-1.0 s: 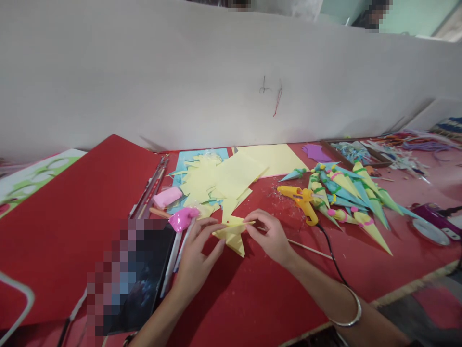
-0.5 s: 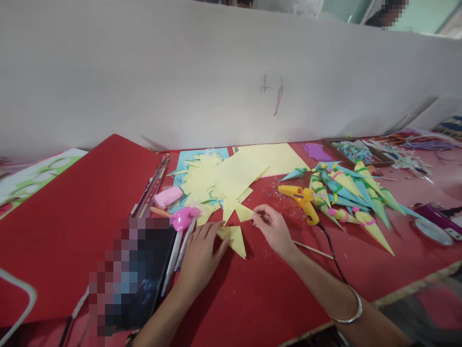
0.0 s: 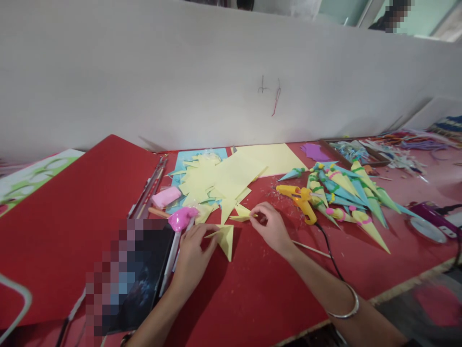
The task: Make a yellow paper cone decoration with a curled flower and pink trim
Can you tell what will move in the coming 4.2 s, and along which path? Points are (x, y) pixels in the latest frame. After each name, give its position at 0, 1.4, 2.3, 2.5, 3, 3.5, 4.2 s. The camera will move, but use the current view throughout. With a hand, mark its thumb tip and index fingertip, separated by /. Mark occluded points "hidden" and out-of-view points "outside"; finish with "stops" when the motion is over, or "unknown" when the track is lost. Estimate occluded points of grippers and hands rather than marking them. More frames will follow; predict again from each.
folded yellow paper triangle: (226, 239) (236, 244) (231, 260) (236, 257) (236, 252) (242, 261) (230, 257)
left hand: (217, 234)/(220, 233) (227, 243)/(226, 246) (236, 254)/(235, 258) (237, 251)/(230, 268) (233, 250)/(229, 264) (236, 251)/(232, 266) (218, 239)/(210, 260)
right hand: (253, 217)/(251, 218) (237, 249)/(229, 235) (233, 250)/(237, 247) (234, 247)/(236, 248) (236, 237)/(252, 248) (238, 247)/(244, 254) (240, 247)/(244, 252)

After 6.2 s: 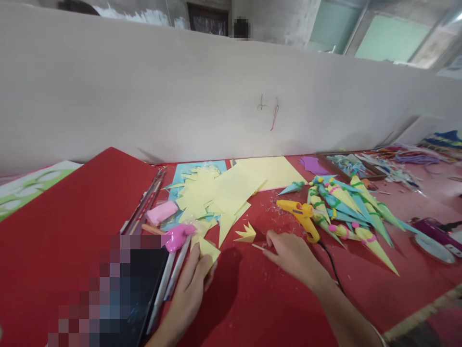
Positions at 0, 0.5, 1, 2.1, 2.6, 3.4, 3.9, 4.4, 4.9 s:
folded yellow paper triangle: hidden (216, 255) (204, 251) (194, 264) (216, 266) (213, 274) (228, 280) (229, 287) (225, 282)
thin wooden stick: (289, 260) (278, 274) (258, 267) (240, 276) (252, 273) (239, 273) (252, 248) (239, 259) (247, 253)
right hand: (266, 249)/(271, 249) (261, 247)/(266, 255) (245, 256)/(238, 264) (241, 281)/(236, 291) (242, 260)/(243, 275) (250, 253)/(236, 250) (254, 253)/(233, 243) (244, 276)/(230, 263) (237, 278)/(241, 273)

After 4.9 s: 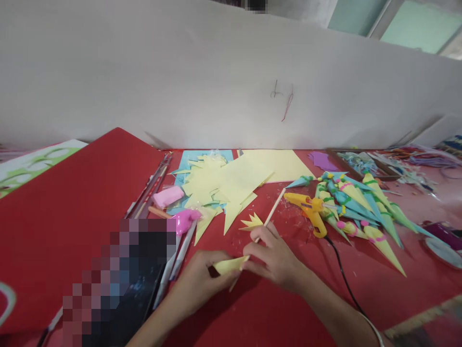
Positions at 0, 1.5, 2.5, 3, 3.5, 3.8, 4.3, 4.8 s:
folded yellow paper triangle: (230, 266) (226, 252) (227, 251) (226, 249) (226, 250) (227, 250) (226, 251) (227, 257)
thin wooden stick: (258, 239) (265, 243) (266, 249) (265, 251) (263, 249) (265, 250) (264, 253) (266, 256)
right hand: (243, 264)/(245, 259) (240, 254)/(241, 256) (239, 259)/(242, 262) (240, 257)/(240, 262) (241, 256)/(239, 262) (237, 263)/(240, 265) (236, 264)/(239, 271) (238, 262)/(240, 274)

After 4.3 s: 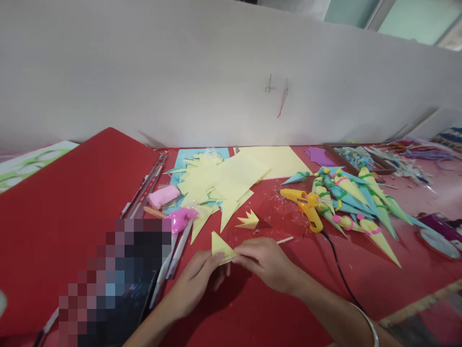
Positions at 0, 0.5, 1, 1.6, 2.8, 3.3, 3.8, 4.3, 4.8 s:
folded yellow paper triangle: (222, 249) (223, 254) (221, 254) (222, 253) (229, 272) (223, 262) (235, 279) (227, 278) (194, 245)
thin wooden stick: (260, 250) (262, 252) (264, 253) (266, 256) (268, 270) (267, 260) (265, 271) (261, 270) (266, 236)
left hand: (223, 251)/(226, 278) (233, 262)/(228, 266) (230, 256)/(221, 275) (230, 254)/(224, 279) (238, 271)/(234, 279) (235, 260)/(222, 279) (233, 285)/(228, 292) (228, 280)/(221, 273) (190, 247)/(187, 248)
right hand: (231, 261)/(235, 268) (233, 259)/(237, 271) (233, 260)/(241, 271) (233, 264)/(240, 265) (235, 272)/(243, 292) (232, 268)/(238, 272) (234, 284)/(244, 298) (230, 280)/(243, 292) (249, 229)/(245, 232)

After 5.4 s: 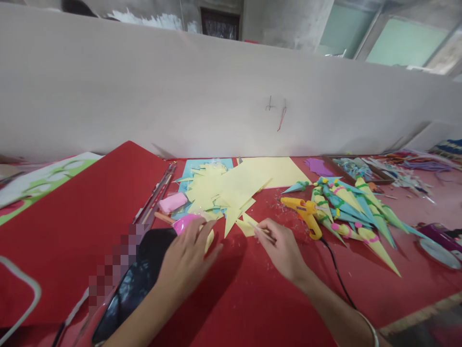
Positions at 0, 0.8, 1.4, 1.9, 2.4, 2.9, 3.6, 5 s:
folded yellow paper triangle: (248, 226) (197, 222) (215, 232) (228, 243) (233, 252) (234, 243) (230, 253) (229, 254)
thin wooden stick: (269, 238) (269, 240) (264, 238) (262, 244) (264, 241) (258, 241) (259, 243) (262, 247)
left hand: (220, 243)/(216, 224) (197, 222)/(199, 236) (217, 232)/(217, 244) (228, 239)/(232, 266) (233, 252)/(233, 280) (232, 248)/(234, 266) (232, 251)/(221, 280) (239, 254)/(227, 292)
right hand: (256, 231)/(258, 238) (252, 238)/(246, 233) (254, 237)/(246, 238) (247, 249)/(236, 240) (244, 249)/(237, 243) (241, 248)/(241, 254) (242, 256)/(239, 258) (238, 259)/(241, 267)

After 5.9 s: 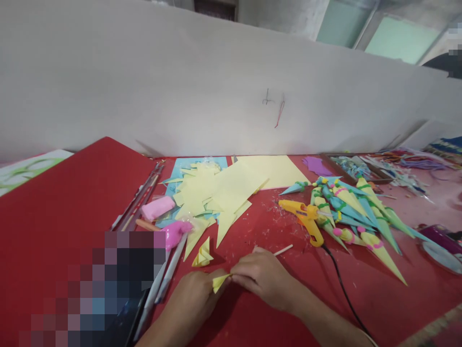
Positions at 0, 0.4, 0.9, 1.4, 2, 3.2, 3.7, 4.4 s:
folded yellow paper triangle: (219, 280) (212, 269) (223, 288) (231, 301) (227, 310) (216, 300) (213, 297) (198, 265)
thin wooden stick: (258, 263) (263, 260) (263, 270) (267, 283) (266, 288) (269, 287) (260, 293) (261, 231)
left hand: (229, 277)/(223, 299) (225, 264)/(218, 310) (230, 282)/(220, 297) (239, 300)/(225, 305) (222, 308)/(217, 321) (208, 296)/(201, 311) (198, 307)/(208, 297) (204, 271)/(214, 278)
right hand: (229, 278)/(235, 283) (228, 276)/(235, 278) (230, 284)/(236, 289) (236, 298)/(243, 308) (228, 312)/(237, 316) (233, 302)/(239, 302) (226, 297)/(229, 316) (234, 230)/(223, 213)

